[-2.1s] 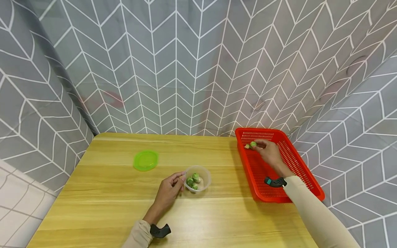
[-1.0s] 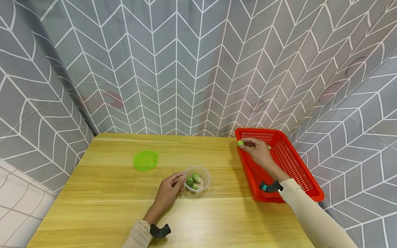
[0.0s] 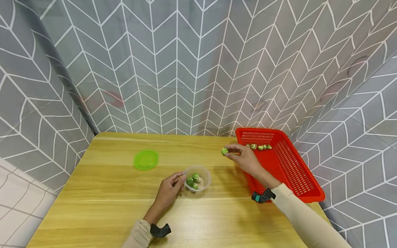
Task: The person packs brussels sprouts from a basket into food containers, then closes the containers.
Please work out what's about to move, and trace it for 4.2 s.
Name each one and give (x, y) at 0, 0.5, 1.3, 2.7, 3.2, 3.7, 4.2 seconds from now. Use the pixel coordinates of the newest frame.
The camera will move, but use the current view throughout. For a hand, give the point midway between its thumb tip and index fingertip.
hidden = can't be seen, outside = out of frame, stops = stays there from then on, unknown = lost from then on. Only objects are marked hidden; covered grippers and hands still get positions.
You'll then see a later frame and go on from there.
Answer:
green brussels sprout: (225, 151) (215, 159) (199, 175) (201, 185) stops
right hand: (224, 153) (213, 161) (198, 177) (200, 177) (206, 174) (217, 167) (229, 159)

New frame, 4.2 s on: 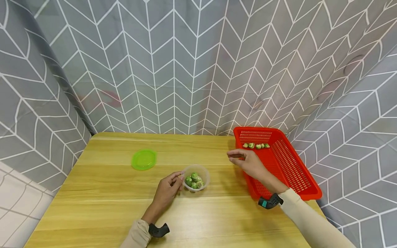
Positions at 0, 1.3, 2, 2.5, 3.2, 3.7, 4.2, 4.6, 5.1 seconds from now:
right hand: (227, 158) (254, 146) (254, 145) (253, 145) (252, 146) (253, 146) (253, 146) stops

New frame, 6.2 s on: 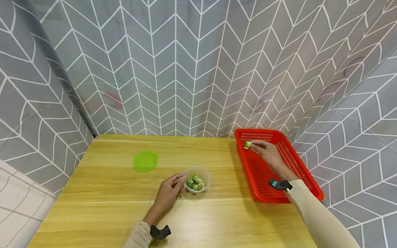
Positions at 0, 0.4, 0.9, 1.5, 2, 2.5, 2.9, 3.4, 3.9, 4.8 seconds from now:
green brussels sprout: (249, 144) (238, 146) (223, 154) (206, 162) (196, 168) (191, 174) stops
right hand: (251, 144) (240, 146) (225, 154) (208, 163) (197, 169) (191, 175) (189, 178) (190, 177) (199, 173) (231, 155)

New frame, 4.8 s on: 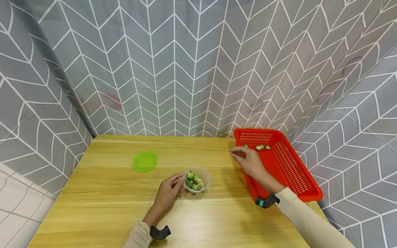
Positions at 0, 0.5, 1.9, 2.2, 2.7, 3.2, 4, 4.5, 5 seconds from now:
right hand: (230, 154) (247, 147) (260, 147) (260, 147) (259, 147) (259, 147) (259, 147) (256, 146) (255, 146)

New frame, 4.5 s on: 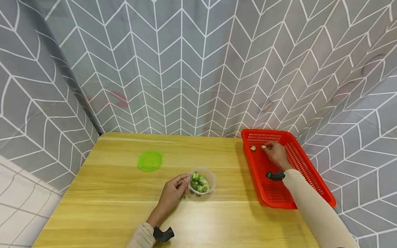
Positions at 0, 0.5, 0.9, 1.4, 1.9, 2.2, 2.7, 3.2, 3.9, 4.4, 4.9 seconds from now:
green brussels sprout: (264, 147) (263, 147) (260, 148) (257, 147) (249, 146) (239, 150) (225, 158) (215, 166) (200, 185) stops
right hand: (264, 148) (263, 148) (261, 148) (259, 148) (250, 147) (240, 150) (226, 159) (215, 167) (198, 186) (199, 185) (202, 182)

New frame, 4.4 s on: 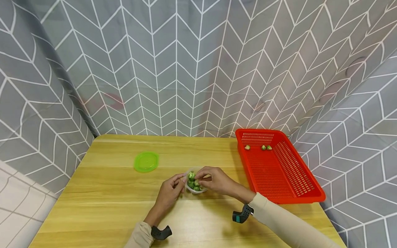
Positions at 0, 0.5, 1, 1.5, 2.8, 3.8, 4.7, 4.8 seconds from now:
right hand: (195, 184) (198, 180) (209, 171) (224, 162) (250, 149) stops

